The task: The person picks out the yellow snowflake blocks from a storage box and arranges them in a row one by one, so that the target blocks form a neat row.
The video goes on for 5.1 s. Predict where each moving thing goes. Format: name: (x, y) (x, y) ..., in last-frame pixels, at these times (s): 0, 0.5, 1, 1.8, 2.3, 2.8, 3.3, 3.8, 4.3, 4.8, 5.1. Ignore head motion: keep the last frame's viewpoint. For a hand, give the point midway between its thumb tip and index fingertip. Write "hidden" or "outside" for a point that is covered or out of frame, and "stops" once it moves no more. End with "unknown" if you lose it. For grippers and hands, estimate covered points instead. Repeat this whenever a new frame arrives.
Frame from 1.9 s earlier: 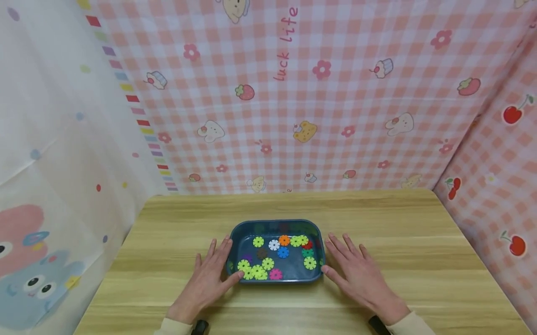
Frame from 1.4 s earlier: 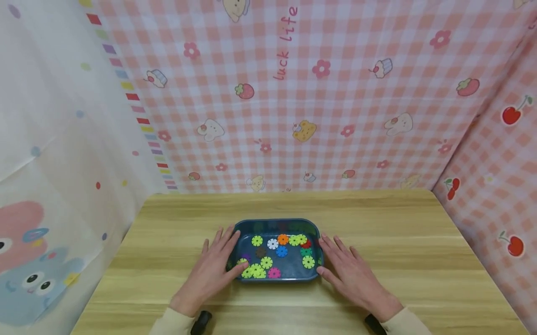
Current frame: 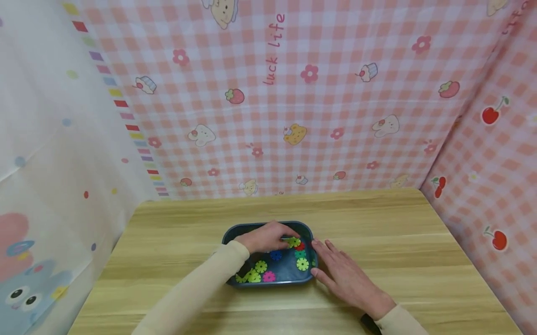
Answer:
yellow snowflake block: (295, 242) (294, 245) (292, 248) (289, 245) (280, 246) (263, 268) (260, 292) (257, 310) (253, 322) stops
left hand: (293, 238) (295, 242) (293, 247) (290, 244) (282, 245) (268, 267) (262, 289) (258, 305) (256, 318) (256, 321) (245, 287)

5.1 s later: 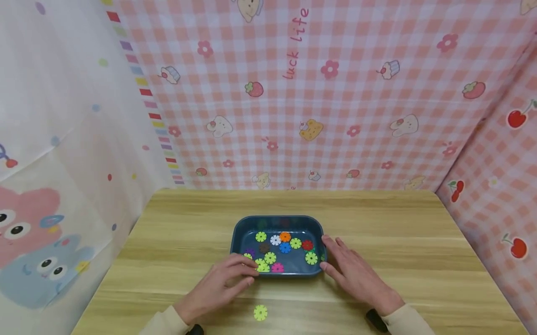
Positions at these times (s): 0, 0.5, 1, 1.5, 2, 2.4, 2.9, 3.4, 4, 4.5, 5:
yellow snowflake block: (261, 236) (261, 236) (261, 236) (261, 236) (261, 236) (261, 236) (262, 238) (265, 242) stops
left hand: (256, 275) (244, 240) (243, 239) unknown
right hand: (318, 247) (318, 247) (299, 230) (279, 218) (262, 228) (257, 232) (257, 239) (263, 240) (264, 243) stops

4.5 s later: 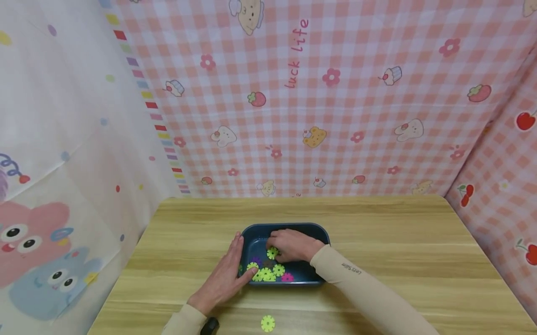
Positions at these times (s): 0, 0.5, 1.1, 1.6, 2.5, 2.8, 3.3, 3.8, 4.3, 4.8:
yellow snowflake block: (273, 253) (274, 252) (276, 243) (280, 244) (288, 268) (291, 280) (296, 300) (292, 315) (285, 321) (284, 322)
right hand: (269, 251) (271, 251) (273, 242) (277, 244) (285, 266) (288, 278) (293, 296) (288, 310) (280, 315) (280, 318)

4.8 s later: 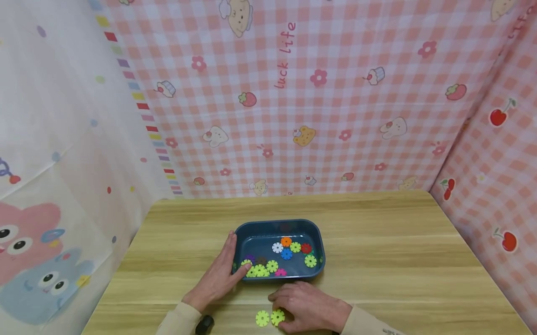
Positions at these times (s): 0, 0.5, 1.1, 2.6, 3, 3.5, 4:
right hand: (273, 313) (274, 314) (271, 312) (268, 263) stops

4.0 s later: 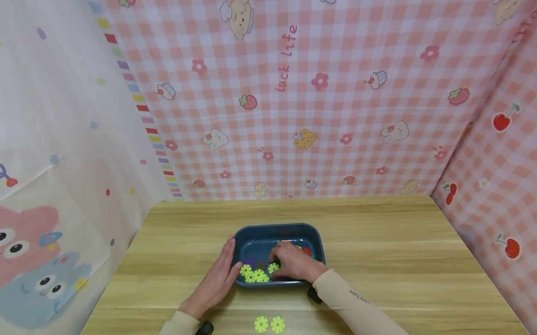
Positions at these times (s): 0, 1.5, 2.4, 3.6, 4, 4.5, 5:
yellow snowflake block: (274, 268) (281, 255) (283, 269) (291, 303) (292, 312) (295, 317) (294, 321)
right hand: (269, 265) (275, 254) (279, 267) (285, 300) (286, 309) (287, 312) (287, 316)

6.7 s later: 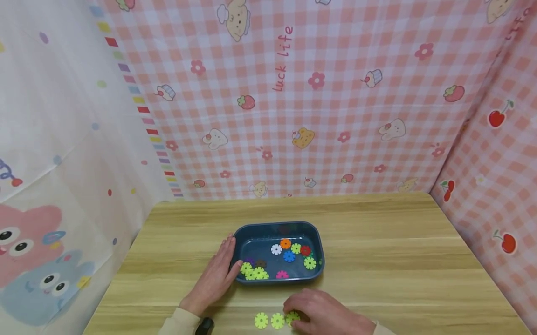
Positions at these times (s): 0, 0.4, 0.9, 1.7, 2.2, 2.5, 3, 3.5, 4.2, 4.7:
yellow snowflake block: (246, 268) (246, 268) (246, 268) (246, 268) (246, 268) (246, 268) (246, 269) (246, 269) (248, 257) (255, 251)
right hand: (283, 313) (278, 296) (270, 270) (256, 251) (251, 253) (247, 258) (244, 264) (245, 265) (246, 254) (253, 249)

